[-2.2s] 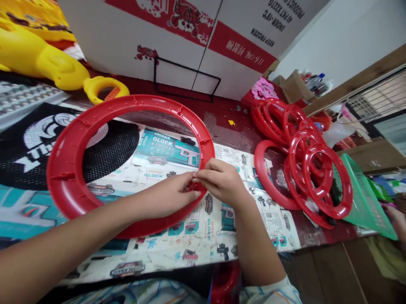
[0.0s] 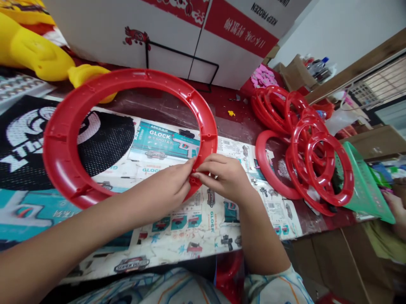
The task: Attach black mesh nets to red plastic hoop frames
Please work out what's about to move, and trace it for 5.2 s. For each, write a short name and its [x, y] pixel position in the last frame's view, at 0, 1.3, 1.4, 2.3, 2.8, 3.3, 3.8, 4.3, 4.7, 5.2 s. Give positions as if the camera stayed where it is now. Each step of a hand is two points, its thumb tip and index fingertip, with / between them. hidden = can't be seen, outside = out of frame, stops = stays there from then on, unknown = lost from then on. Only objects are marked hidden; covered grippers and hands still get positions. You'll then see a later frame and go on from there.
large red plastic hoop frame: [131, 142] [131, 159] [130, 158] [133, 160] [135, 161] [135, 161] [156, 149] stops
left hand: [193, 176]/[202, 165] [188, 185]/[182, 192] [187, 186]/[181, 192] [192, 183]/[185, 190] [194, 181]/[180, 192] [189, 183]/[180, 190] [181, 186]/[178, 194] [193, 181]/[181, 187] [184, 183]/[179, 188] [192, 180]/[190, 181]
right hand: [195, 173]/[196, 174] [200, 169]/[200, 174] [200, 169]/[202, 174] [202, 179]/[205, 183] [203, 181]/[200, 183] [205, 176]/[205, 179] [209, 178]/[207, 182] [211, 178]/[212, 183] [210, 171]/[209, 177] [209, 173]/[208, 178]

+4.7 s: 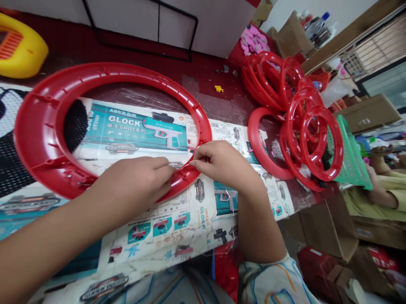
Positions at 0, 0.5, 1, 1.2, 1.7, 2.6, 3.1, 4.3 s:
large red plastic hoop frame: [114, 135] [116, 136] [114, 138] [119, 138] [124, 136] [120, 135] [118, 132] [116, 134]
left hand: [166, 177]/[163, 182] [175, 173]/[174, 174] [174, 173]/[163, 181] [172, 175]/[160, 183] [169, 174]/[158, 182] [179, 172]/[168, 182] [178, 173]/[164, 185] [176, 173]/[163, 184]
right hand: [196, 160]/[197, 167] [196, 162]/[195, 168] [194, 167]/[192, 175] [195, 165]/[193, 171] [196, 161]/[196, 167] [194, 164]/[194, 172] [194, 163]/[194, 172] [194, 168]/[195, 175]

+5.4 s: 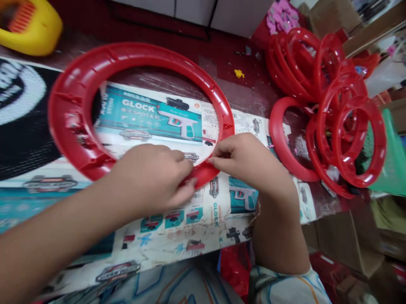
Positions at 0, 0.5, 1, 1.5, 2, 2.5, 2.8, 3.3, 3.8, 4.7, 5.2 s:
large red plastic hoop frame: [142, 118] [151, 124] [152, 123] [144, 120] [148, 122] [145, 117] [146, 117] [148, 116] [144, 119] [144, 128] [155, 126]
left hand: [193, 176]/[180, 175] [194, 164]/[187, 171] [189, 167]/[180, 173] [188, 170]/[177, 177] [199, 163]/[185, 173] [186, 163]/[171, 174] [182, 163]/[169, 171] [193, 161]/[184, 169] [189, 165]/[179, 173] [198, 172]/[190, 175] [192, 168]/[185, 176]
right hand: [218, 157]/[216, 165] [218, 160]/[213, 166] [217, 159]/[216, 165] [214, 158]/[214, 165] [213, 159]/[213, 167] [220, 154]/[215, 159] [218, 155]/[215, 162] [218, 158]/[216, 165] [218, 152]/[215, 158] [218, 167]/[220, 172] [226, 165]/[222, 170]

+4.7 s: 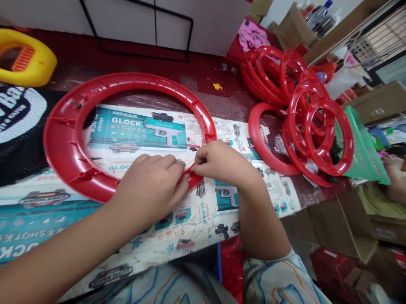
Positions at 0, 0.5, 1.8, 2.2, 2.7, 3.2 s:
large red plastic hoop frame: [131, 140] [141, 137] [123, 129] [121, 130] [120, 131] [117, 130]
thin copper wire: [189, 169] [193, 166] [184, 159] stops
left hand: [183, 175]/[177, 179] [178, 172]/[173, 180] [162, 167]/[163, 176] [167, 168]/[163, 177] [167, 168]/[162, 177] [163, 169]/[163, 176]
right hand: [202, 169]/[203, 173] [208, 166]/[205, 171] [192, 153]/[198, 159] [194, 154]/[203, 160] [195, 158]/[192, 164] [195, 156]/[194, 165]

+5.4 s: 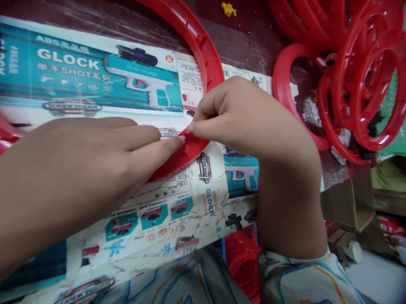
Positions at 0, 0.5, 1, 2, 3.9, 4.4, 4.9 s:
large red plastic hoop frame: [89, 76] [96, 84] [97, 80] [74, 68] [107, 68] [107, 64] [97, 66]
right hand: [203, 127]/[212, 140] [194, 120]/[210, 137] [200, 124]/[206, 137] [200, 127]/[205, 137] [203, 129]/[204, 144] [198, 132]/[202, 141] [195, 127]/[200, 142]

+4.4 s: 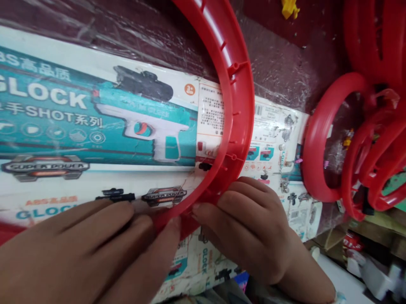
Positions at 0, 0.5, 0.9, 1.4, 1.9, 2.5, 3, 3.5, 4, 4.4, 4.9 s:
large red plastic hoop frame: [89, 110] [74, 116] [83, 114] [87, 113] [90, 109] [90, 116] [73, 104] [64, 99] [24, 114] [28, 141] [32, 146]
thin copper wire: [185, 203] [185, 192] [184, 185] [183, 186] [182, 184] [181, 190] [180, 190] [186, 188] [197, 195] [210, 194] [208, 207]
right hand: [201, 211]/[203, 215] [199, 206]/[201, 216] [196, 206]/[207, 227] [197, 201]/[207, 223] [200, 214]/[193, 217] [198, 206]/[197, 221] [197, 202]/[196, 214] [222, 190]/[212, 194] [213, 187]/[210, 201] [227, 191]/[222, 197] [227, 211]/[232, 218]

